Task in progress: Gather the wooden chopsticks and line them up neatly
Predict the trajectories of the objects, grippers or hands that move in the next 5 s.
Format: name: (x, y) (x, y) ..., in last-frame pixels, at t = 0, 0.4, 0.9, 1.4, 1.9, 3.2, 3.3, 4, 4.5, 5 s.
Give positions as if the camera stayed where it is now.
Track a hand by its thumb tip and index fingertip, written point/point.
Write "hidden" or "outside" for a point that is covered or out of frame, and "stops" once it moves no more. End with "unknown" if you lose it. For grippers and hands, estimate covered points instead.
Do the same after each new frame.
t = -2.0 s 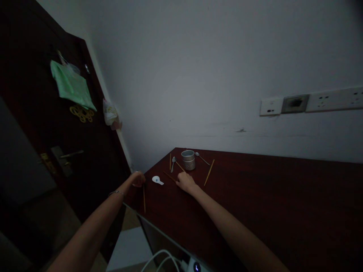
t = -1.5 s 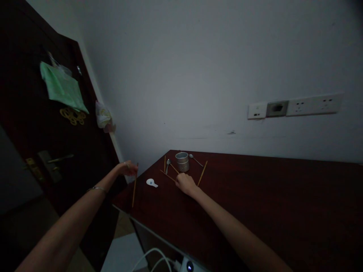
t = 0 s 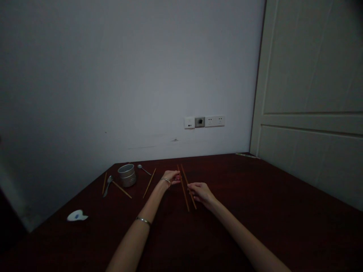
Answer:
dark brown wooden chopstick: (184, 189) (183, 191) (185, 192) (184, 194) (185, 193) (186, 200) (186, 200) (187, 201) (188, 201) (187, 204)
dark brown wooden chopstick: (188, 187) (186, 189) (186, 189) (185, 192) (186, 191) (187, 200) (187, 200) (188, 200) stops
left hand: (181, 172)/(179, 174) (182, 174)/(180, 176) (183, 175)/(182, 177) (184, 177)/(183, 179) (183, 176)/(182, 178) (179, 179)/(178, 181) (180, 179)/(178, 181) stops
right hand: (188, 185)/(187, 187) (186, 188)/(185, 190) (184, 188)/(184, 190) (183, 191)/(183, 192) (180, 186)/(184, 187) (184, 194)/(184, 189) (184, 194)/(184, 189) (184, 194)/(184, 190) stops

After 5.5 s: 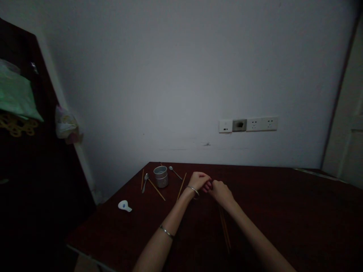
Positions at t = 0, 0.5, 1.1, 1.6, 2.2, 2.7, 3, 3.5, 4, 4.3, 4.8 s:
left hand: (210, 179)/(212, 181) (175, 149)/(175, 152) (143, 161)/(144, 163) (137, 176)/(136, 178) (144, 177)/(141, 179) stops
right hand: (210, 190)/(211, 189) (199, 181)/(199, 181) (192, 179)/(190, 181) (186, 175)/(185, 177) (168, 170)/(168, 171) stops

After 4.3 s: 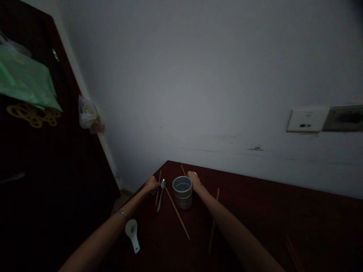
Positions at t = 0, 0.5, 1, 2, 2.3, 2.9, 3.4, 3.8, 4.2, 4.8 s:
light bamboo chopstick: (158, 187) (158, 187) (157, 180) (202, 176) (350, 271) hidden hidden hidden hidden hidden
light bamboo chopstick: (185, 175) (185, 175) (188, 172) (240, 164) (331, 229) hidden hidden outside outside outside
left hand: (161, 185)/(158, 187) (162, 185)/(159, 188) (160, 176)/(157, 179) (197, 155)/(195, 158) (260, 186)/(253, 187) (339, 232)/(325, 228) outside/(345, 252) outside/(343, 268) (354, 271)/(337, 268) outside
right hand: (188, 177)/(187, 178) (188, 177)/(187, 178) (189, 172)/(189, 172) (232, 159)/(227, 158) (287, 202)/(273, 190) outside/(338, 240) outside/(346, 259) outside/(331, 270) outside outside

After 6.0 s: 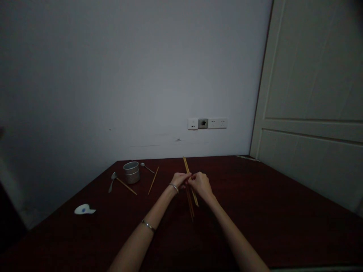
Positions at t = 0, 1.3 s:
light bamboo chopstick: (190, 182) (194, 196)
light bamboo chopstick: (192, 182) (196, 196)
left hand: (192, 173)/(191, 180) (180, 173)/(182, 179)
right hand: (189, 179)/(191, 180) (194, 193)/(195, 189)

